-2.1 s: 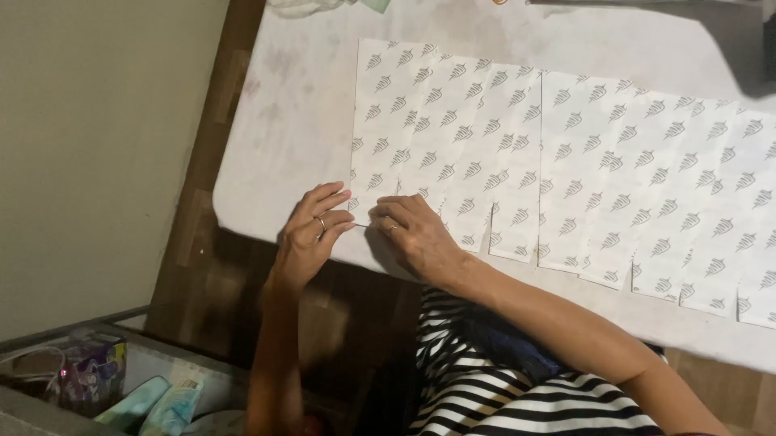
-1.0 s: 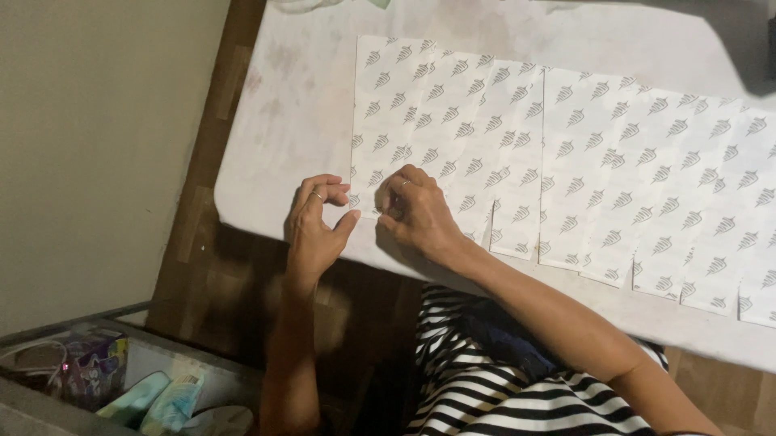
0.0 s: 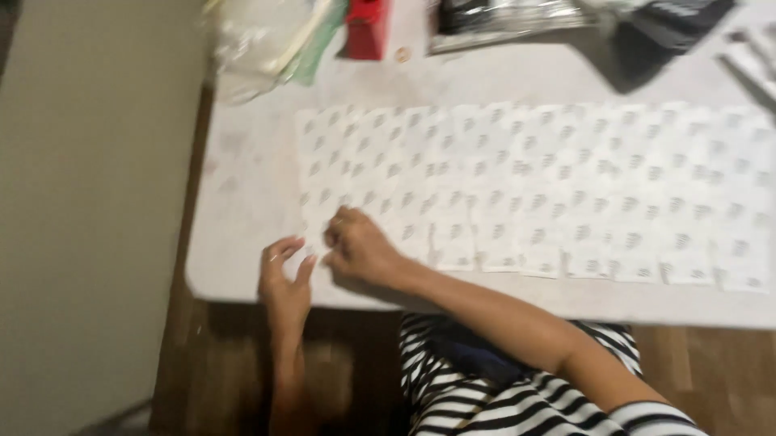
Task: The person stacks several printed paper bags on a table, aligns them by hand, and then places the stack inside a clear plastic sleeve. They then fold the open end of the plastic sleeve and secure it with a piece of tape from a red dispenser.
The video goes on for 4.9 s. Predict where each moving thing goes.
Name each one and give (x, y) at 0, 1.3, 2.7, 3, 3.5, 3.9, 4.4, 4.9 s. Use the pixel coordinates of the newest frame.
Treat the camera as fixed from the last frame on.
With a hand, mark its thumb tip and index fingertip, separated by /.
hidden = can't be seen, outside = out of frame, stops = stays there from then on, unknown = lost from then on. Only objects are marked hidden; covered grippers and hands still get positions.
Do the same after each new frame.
thin batch of white patterned paper bags: (533, 194) (533, 194) (473, 194) (488, 201) (505, 185) (508, 193) (503, 188) (501, 195)
left hand: (313, 257)/(296, 243) (345, 302)/(346, 295) (465, 181)/(414, 174) (511, 195)/(468, 183) (538, 152)/(507, 174) (504, 166)/(526, 163) (492, 177)/(495, 167) (494, 184)/(497, 169)
right hand: (323, 256)/(332, 244) (586, 318)/(576, 314) (521, 201)/(549, 165) (509, 213)/(534, 146) (567, 208)/(546, 172) (569, 210)/(572, 207) (572, 212)/(581, 170) outside

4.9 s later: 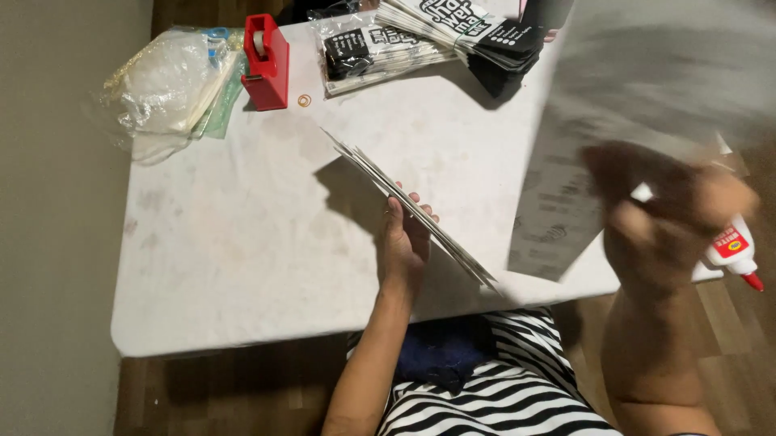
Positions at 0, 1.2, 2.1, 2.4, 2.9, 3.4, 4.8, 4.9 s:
thin batch of white patterned paper bags: (412, 210) (455, 238) (471, 230) (467, 239) stops
left hand: (390, 200)/(398, 187) (388, 248)/(348, 201) (419, 249)/(384, 207) (417, 251)/(387, 211) (421, 247)/(396, 213) stops
right hand: (608, 199)/(604, 152) (551, 241)/(549, 220) (554, 242)/(588, 188) (557, 257)/(583, 190) (574, 236)/(573, 233) (566, 242)/(567, 236) (572, 254)/(565, 236) (566, 251)/(569, 233)

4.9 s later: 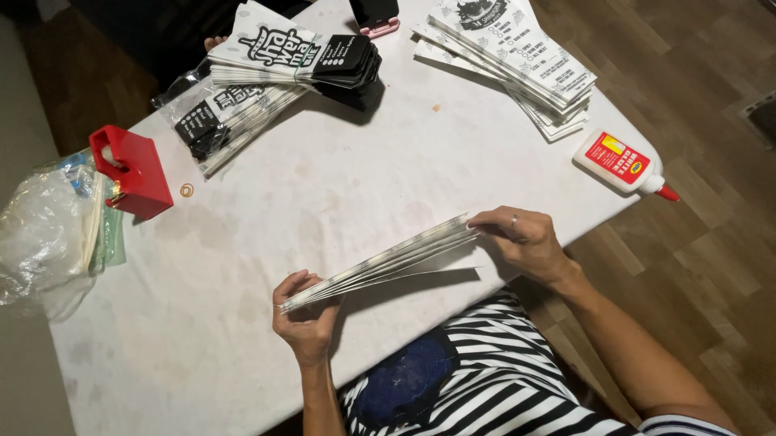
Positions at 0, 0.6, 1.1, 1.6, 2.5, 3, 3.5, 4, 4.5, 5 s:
thin batch of white patterned paper bags: (378, 266) (380, 268) (379, 268) (381, 266) (380, 269) (382, 275) (381, 269) (383, 269) (389, 275) (389, 278)
right hand: (478, 238)/(473, 220) (472, 226)/(473, 215) (472, 231)/(472, 217) (474, 214)/(470, 203) (476, 216)/(467, 212) (463, 234)/(464, 217) (497, 231)/(453, 206) (495, 246)/(460, 199) (476, 252)/(475, 206) (498, 238)/(494, 229)

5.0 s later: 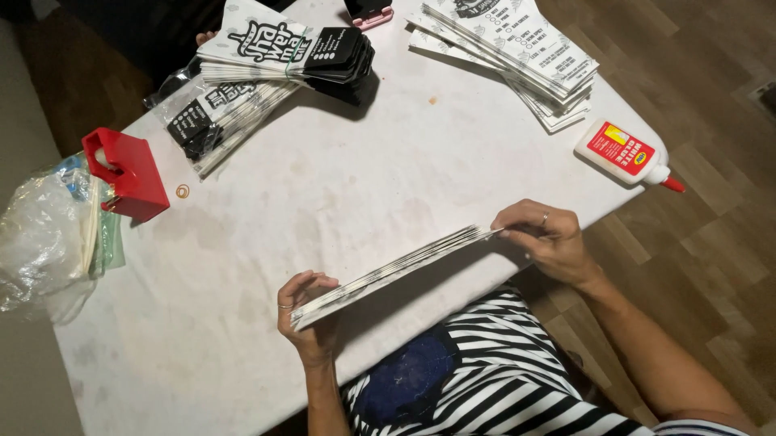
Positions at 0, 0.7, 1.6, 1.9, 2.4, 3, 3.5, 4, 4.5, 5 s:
thin batch of white patterned paper bags: (388, 276) (388, 265) (383, 288) (344, 376) (399, 393) (441, 310) outside (526, 19) hidden hidden
thick stack of white printed paper bags: (508, 48) (508, 48) (508, 48) (508, 48) (508, 48) (508, 48) (508, 48) (508, 40) (509, 46) (500, 70)
left hand: (338, 294)/(309, 274) (345, 293)/(309, 273) (326, 314)/(260, 292) (462, 398)/(429, 358) (372, 405)/(373, 409) (386, 272)/(404, 267) (423, 101)/(438, 102) (518, 32)/(487, 62) (521, 36)/(502, 61) (510, 58)/(461, 72)
right hand: (498, 234)/(494, 225) (497, 224)/(487, 216) (483, 252)/(484, 228) (456, 363)/(457, 334) (470, 334)/(466, 325) (465, 282)/(440, 249) outside outside/(572, 6) (521, 56)/(548, 55) (518, 72)/(543, 67)

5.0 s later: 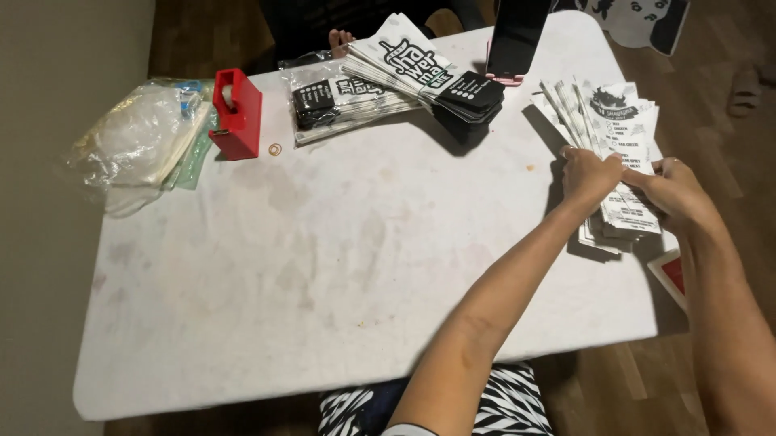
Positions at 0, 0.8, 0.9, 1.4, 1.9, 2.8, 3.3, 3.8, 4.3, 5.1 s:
thick stack of white printed paper bags: (603, 163) (641, 205) (629, 211) (446, 224) (404, 254) (443, 203) (402, 195) (408, 186) (445, 263) (418, 253)
left hand: (619, 158)/(564, 150) (645, 216)/(614, 196) (634, 227)/(627, 213) (438, 247)/(422, 221) (334, 294)/(253, 215) (425, 240)/(398, 196) (431, 258)/(358, 176) (426, 252)/(374, 184) (378, 241)/(380, 240) (382, 219)/(387, 225)
right hand: (619, 172)/(642, 177) (624, 245)/(749, 188) (609, 261)/(736, 194) (509, 266)/(510, 225) (452, 269)/(445, 242) (441, 250)/(448, 214) (421, 285)/(429, 194) (406, 275)/(424, 197) (454, 241)/(468, 250) (412, 239)/(407, 228)

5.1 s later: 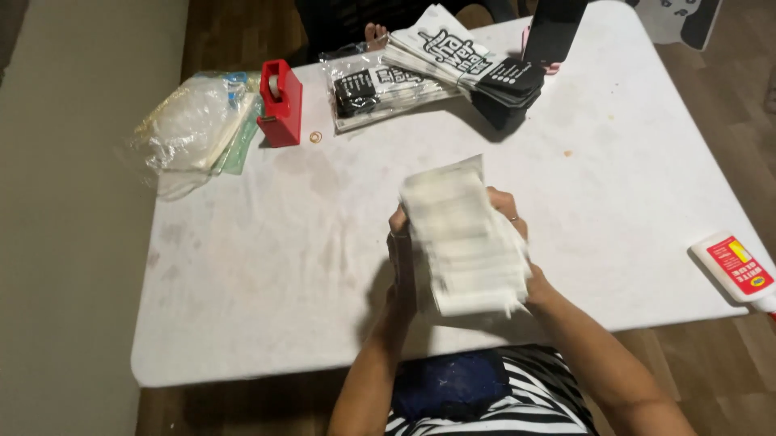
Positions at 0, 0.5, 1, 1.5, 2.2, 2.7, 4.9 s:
thick stack of white printed paper bags: (463, 240) (462, 201) (462, 190) (466, 194) (463, 190) (460, 187) (444, 177)
single white printed paper bag: hidden hidden hidden (468, 182) (487, 196) (466, 173) (561, 243)
left hand: (422, 209)/(426, 215) (482, 245)/(412, 169) (479, 241)/(417, 163) (482, 245)/(420, 167) (490, 232)/(454, 172) (482, 237)/(430, 163) (457, 210)/(428, 189)
right hand: (457, 226)/(451, 216) (475, 264)/(498, 171) (514, 272)/(513, 124) (487, 175)/(492, 167) (505, 187)/(502, 185) (495, 190)/(486, 175) (567, 232)/(597, 239)

